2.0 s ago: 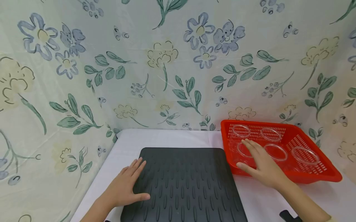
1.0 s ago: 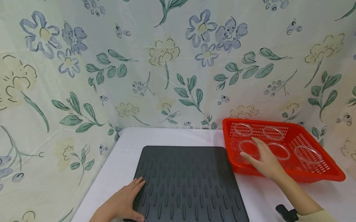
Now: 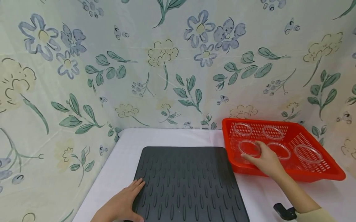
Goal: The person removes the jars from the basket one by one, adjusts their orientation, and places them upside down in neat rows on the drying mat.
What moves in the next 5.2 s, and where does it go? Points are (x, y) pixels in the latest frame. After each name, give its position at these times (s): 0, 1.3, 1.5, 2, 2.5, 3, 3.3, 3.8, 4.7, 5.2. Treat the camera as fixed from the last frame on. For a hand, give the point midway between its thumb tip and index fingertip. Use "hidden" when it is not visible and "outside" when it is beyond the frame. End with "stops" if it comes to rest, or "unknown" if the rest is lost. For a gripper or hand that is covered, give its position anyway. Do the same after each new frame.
clear plastic jar: (245, 154) (249, 151) (249, 150) (251, 147) (252, 147) (247, 149) (242, 150) (236, 155) (224, 164) (218, 167)
right hand: (252, 150) (258, 142) (258, 142) (260, 140) (261, 139) (255, 142) (251, 144) (244, 148) (229, 156) (223, 158)

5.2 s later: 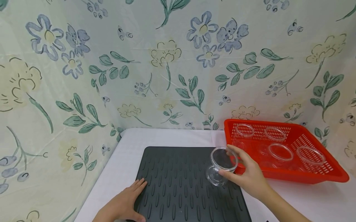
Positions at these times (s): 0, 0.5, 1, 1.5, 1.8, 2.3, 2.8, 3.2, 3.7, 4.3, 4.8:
clear plastic jar: (221, 167) (215, 170) (209, 172) (205, 173) (203, 174) (201, 175) (201, 178) (198, 182) stops
right hand: (226, 159) (219, 162) (213, 165) (208, 165) (206, 166) (205, 168) (204, 172) (202, 175) (201, 177) (203, 174) (205, 177)

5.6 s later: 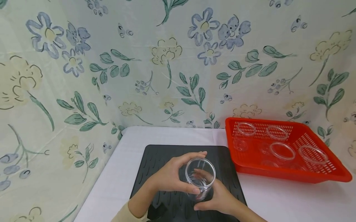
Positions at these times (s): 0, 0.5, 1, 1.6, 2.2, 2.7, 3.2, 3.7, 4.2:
clear plastic jar: (200, 179) (199, 178) (198, 177) (204, 175) (205, 175) (206, 174) (207, 176) stops
left hand: (205, 172) (204, 171) (191, 170) (189, 176) (194, 179) (198, 182) (202, 187) (203, 188) (185, 187)
right hand: (198, 188) (199, 188) (210, 184) (222, 176) (222, 169) (218, 167) (214, 167) stops

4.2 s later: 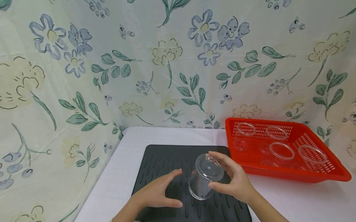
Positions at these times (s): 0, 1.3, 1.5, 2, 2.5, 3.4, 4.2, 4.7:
clear plastic jar: (205, 176) (203, 175) (202, 174) (193, 167) (182, 159) (174, 150) (165, 148) (164, 147)
left hand: (186, 186) (154, 196) unknown
right hand: (212, 167) (210, 165) (208, 164) (197, 157) (187, 148) (176, 140) (168, 139) (166, 139)

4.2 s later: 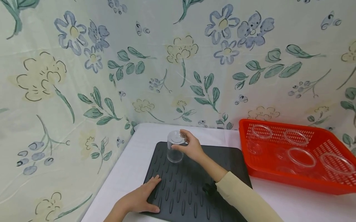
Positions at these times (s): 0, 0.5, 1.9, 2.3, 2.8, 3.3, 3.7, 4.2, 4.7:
right hand: (179, 138) (177, 138) (197, 146) (211, 155) (230, 160) (251, 162) (275, 160) (297, 160) (319, 159)

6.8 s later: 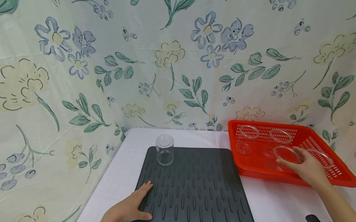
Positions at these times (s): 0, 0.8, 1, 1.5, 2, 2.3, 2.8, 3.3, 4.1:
clear plastic jar: (280, 160) (281, 159) (280, 158) (278, 153) (272, 148) (269, 147) (260, 151) (248, 158) (231, 170)
right hand: (293, 153) (294, 152) (294, 151) (290, 144) (283, 139) (280, 138) (273, 140) (259, 147) (237, 161)

